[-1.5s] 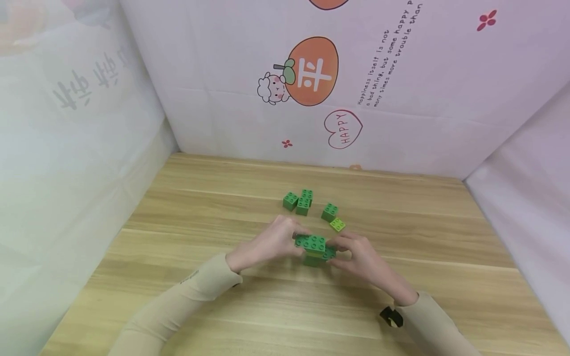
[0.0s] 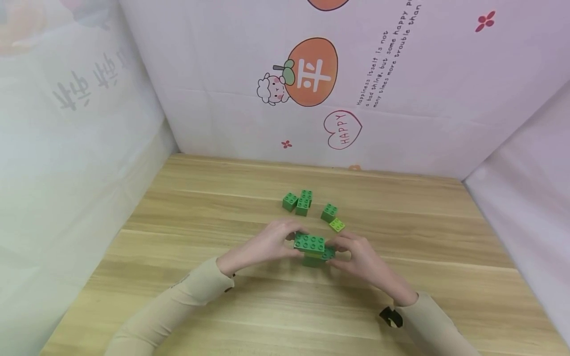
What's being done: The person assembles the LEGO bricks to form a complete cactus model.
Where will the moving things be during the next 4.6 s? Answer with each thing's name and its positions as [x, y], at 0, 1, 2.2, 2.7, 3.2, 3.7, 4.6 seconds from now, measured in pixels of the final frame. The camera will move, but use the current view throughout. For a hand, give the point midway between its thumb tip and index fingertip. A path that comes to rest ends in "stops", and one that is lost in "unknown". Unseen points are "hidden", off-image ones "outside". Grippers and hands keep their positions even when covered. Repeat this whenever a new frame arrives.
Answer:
left hand: [315, 245] [294, 210] [299, 206] [300, 204] [297, 203] [296, 201] [301, 201]

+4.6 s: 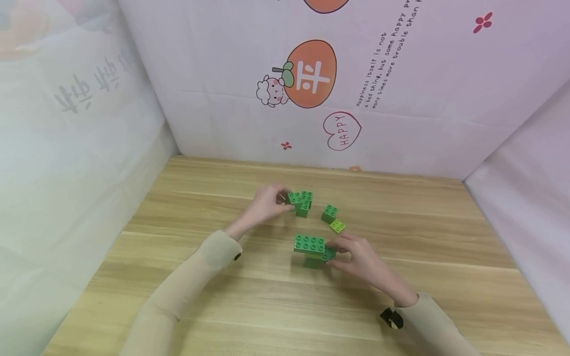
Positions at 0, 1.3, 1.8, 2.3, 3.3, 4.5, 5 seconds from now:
green 2x2 LEGO brick: [295, 200] [297, 220] [295, 228] [295, 230] stops
left hand: [301, 202] [303, 222] [301, 229] [302, 231] [305, 235] stops
right hand: [336, 256] [336, 255] [335, 255] [336, 255] [335, 254] [334, 250] [329, 245]

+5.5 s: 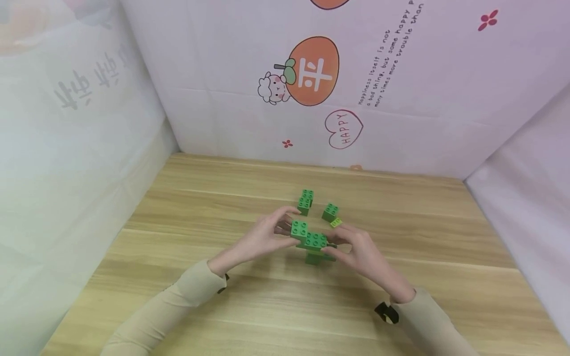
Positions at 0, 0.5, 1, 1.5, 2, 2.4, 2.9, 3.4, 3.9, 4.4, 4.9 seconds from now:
left hand: [309, 230] [311, 233] [311, 232] [310, 230] [310, 231] [310, 231] [308, 233] [310, 238] [313, 239] [313, 241] [315, 243]
right hand: [330, 245] [330, 245] [331, 245] [330, 245] [330, 245] [330, 244] [330, 245] [329, 246] [336, 240] [348, 231] [351, 227]

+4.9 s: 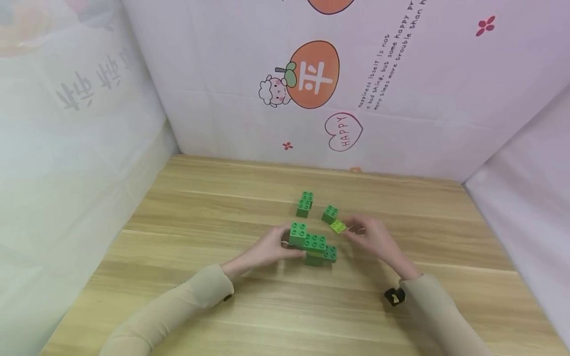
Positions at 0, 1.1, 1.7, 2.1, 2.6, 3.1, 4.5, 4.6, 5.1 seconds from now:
lime green 2x2 LEGO piece: [338, 226] [338, 226] [338, 226] [338, 227] [340, 231] [341, 233] [342, 243] [341, 244] [338, 249]
right hand: [351, 229] [348, 229] [346, 230] [348, 229] [350, 233] [352, 235] [352, 246] [352, 247] [349, 251]

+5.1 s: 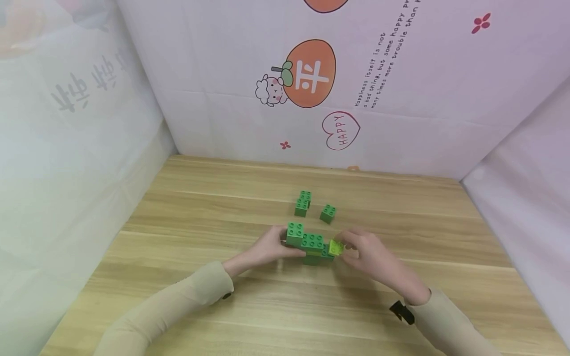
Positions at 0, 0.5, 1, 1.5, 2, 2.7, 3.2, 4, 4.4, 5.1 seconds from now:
right hand: [346, 250] [346, 250] [345, 251] [344, 251] [344, 251] [344, 251] [343, 253] [342, 240] [345, 222] [346, 214]

